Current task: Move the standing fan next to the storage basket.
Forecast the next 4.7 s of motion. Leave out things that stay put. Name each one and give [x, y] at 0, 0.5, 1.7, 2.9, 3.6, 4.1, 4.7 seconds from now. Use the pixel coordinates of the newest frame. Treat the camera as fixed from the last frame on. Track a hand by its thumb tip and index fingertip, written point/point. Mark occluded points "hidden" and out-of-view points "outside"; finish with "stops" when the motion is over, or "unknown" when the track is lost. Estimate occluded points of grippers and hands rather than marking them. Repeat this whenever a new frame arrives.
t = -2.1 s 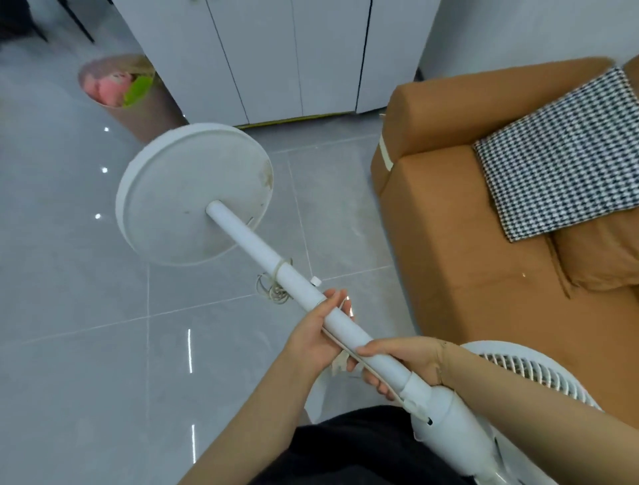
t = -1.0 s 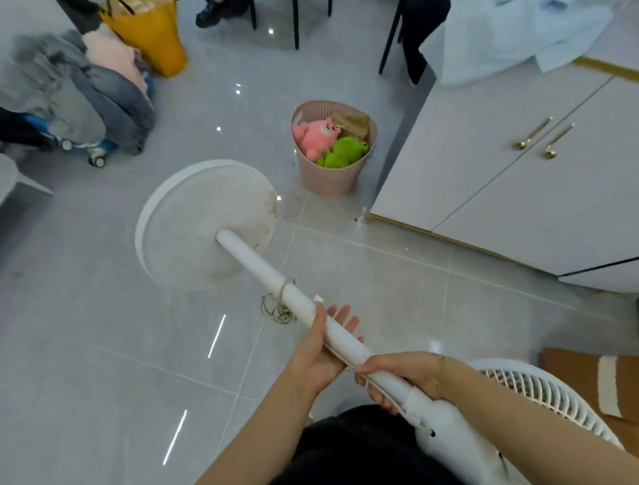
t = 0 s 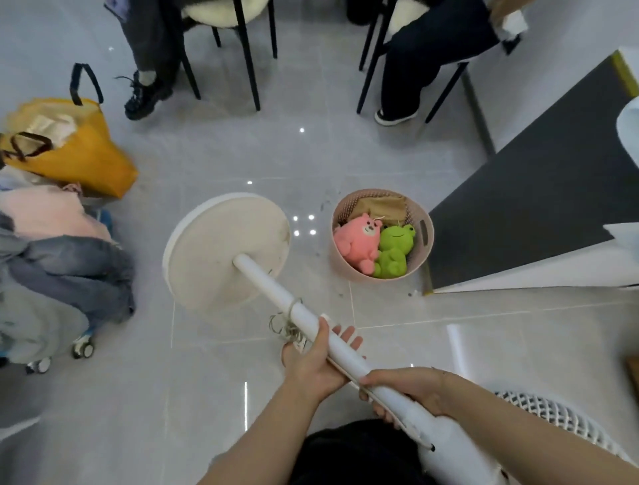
white standing fan: [339, 352] [306, 246] [269, 195] [283, 170] [273, 169] [254, 188] [265, 215]
left hand: [332, 317]/[347, 326] [290, 238]/[294, 244] [276, 162]/[288, 177] [300, 157]/[309, 158] [296, 155]/[305, 156] [276, 167]/[284, 168] [309, 217]/[324, 219]
right hand: [357, 382]/[368, 401] [305, 249]/[304, 266] [278, 218]/[279, 239] [310, 183]/[335, 198] [306, 190]/[326, 201] [286, 213]/[292, 221] [304, 284]/[308, 276]

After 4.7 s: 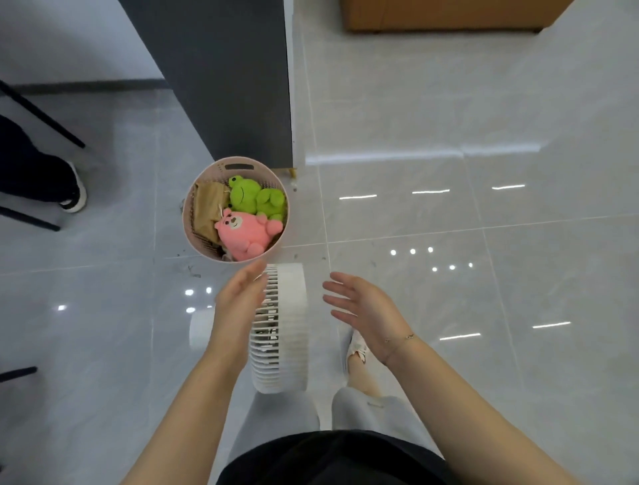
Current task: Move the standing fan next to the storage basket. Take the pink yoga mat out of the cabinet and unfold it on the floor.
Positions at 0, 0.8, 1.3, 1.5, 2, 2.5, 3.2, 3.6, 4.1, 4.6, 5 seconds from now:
left hand: [269, 275]/[268, 259] [494, 108]/[505, 96] outside outside outside outside outside outside outside outside outside
right hand: [344, 279]/[329, 276] [554, 135]/[535, 130] outside outside outside outside outside outside outside outside outside

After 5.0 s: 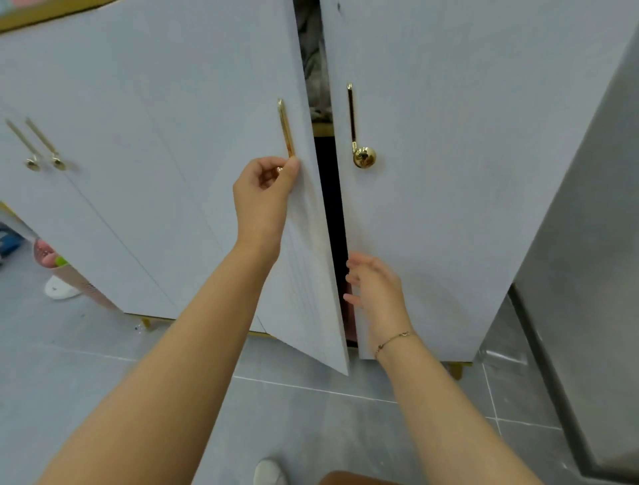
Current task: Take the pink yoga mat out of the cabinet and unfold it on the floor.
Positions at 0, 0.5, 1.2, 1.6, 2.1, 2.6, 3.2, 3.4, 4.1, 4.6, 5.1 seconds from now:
white cabinet door with gold handle: [245, 165] [197, 236] [120, 258] [200, 320] stops
white cabinet door with gold handle: [454, 170] [454, 170] [396, 229] [448, 186] [549, 205] outside [547, 320] stops
pink yoga mat: hidden [320, 285] [320, 285] [320, 285] [320, 285] [320, 285] [320, 285] [387, 285] [375, 290] [377, 297] [369, 300]
left hand: [295, 161]/[291, 164] [175, 250]/[139, 233] [161, 342]/[93, 299] [291, 402]/[320, 360] outside outside [333, 404]/[340, 388] [347, 374]/[355, 357] [343, 330]/[347, 319] [399, 342]/[372, 308] [370, 341]/[351, 312]
right hand: [353, 274]/[343, 255] [253, 367]/[218, 306] [285, 319]/[275, 308] [345, 277]/[338, 257] [498, 390]/[492, 408] outside [412, 330]/[411, 315] [415, 260]/[430, 235] [373, 284]/[386, 280] [427, 360]/[399, 326] [406, 321]/[455, 274]

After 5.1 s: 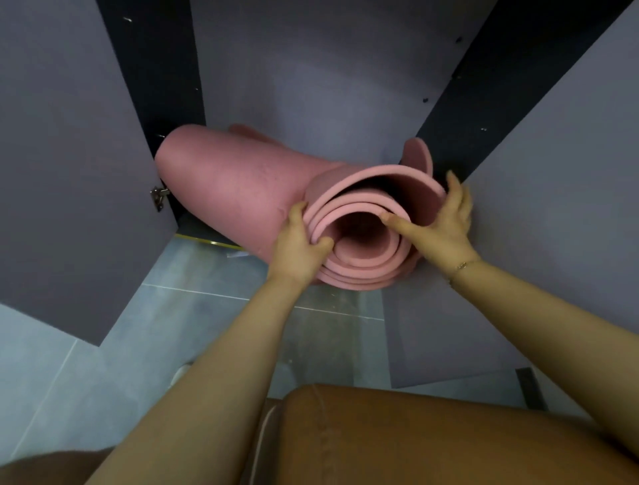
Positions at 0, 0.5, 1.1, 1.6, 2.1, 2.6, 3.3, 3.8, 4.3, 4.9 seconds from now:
pink yoga mat: [305, 205] [293, 202] [278, 226] [232, 270] [174, 342] outside outside outside outside outside
left hand: [326, 240]/[306, 206] [297, 226]/[291, 204] [254, 263]/[259, 236] [63, 363]/[133, 299] outside unknown
right hand: [381, 219]/[439, 176] [335, 229]/[368, 193] [314, 281]/[359, 238] [93, 476]/[209, 407] outside unknown

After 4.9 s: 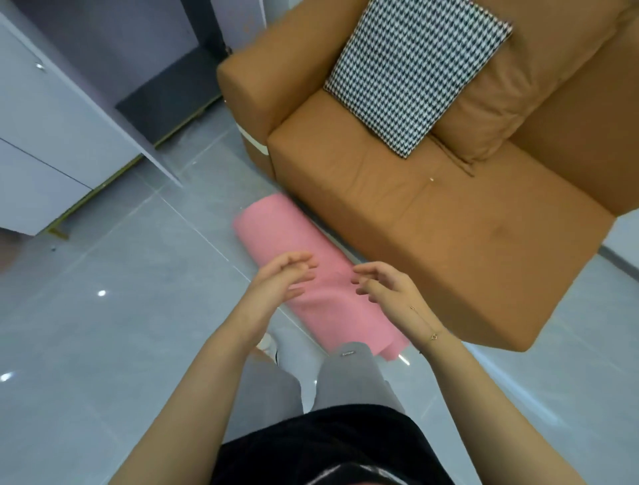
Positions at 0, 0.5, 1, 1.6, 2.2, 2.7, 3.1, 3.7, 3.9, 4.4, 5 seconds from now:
white cabinet door with gold handle: [85, 95] [85, 95] [85, 95] [70, 77] [94, 39] outside outside outside stops
white cabinet door with gold handle: [240, 22] [240, 22] [240, 22] [240, 22] [240, 22] [240, 22] [240, 22] outside outside outside outside
left hand: [304, 265]/[313, 254] [102, 153]/[118, 141] outside outside outside outside outside outside outside outside outside
right hand: [363, 280]/[350, 272] [182, 150]/[166, 142] [30, 33]/[17, 23] outside outside outside outside outside outside outside outside

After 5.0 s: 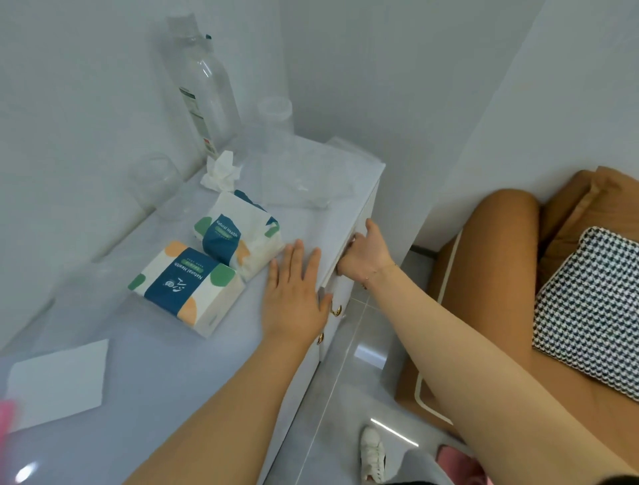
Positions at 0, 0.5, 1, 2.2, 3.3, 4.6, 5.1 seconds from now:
pink yoga mat: [459, 467] [459, 467] [459, 467] [459, 467] outside outside outside
left hand: [328, 286]/[313, 243] [318, 287]/[312, 241] [368, 369]/[385, 347] outside outside outside outside
right hand: [365, 221]/[337, 230] [364, 232]/[346, 238] [438, 356]/[421, 340] outside outside outside outside

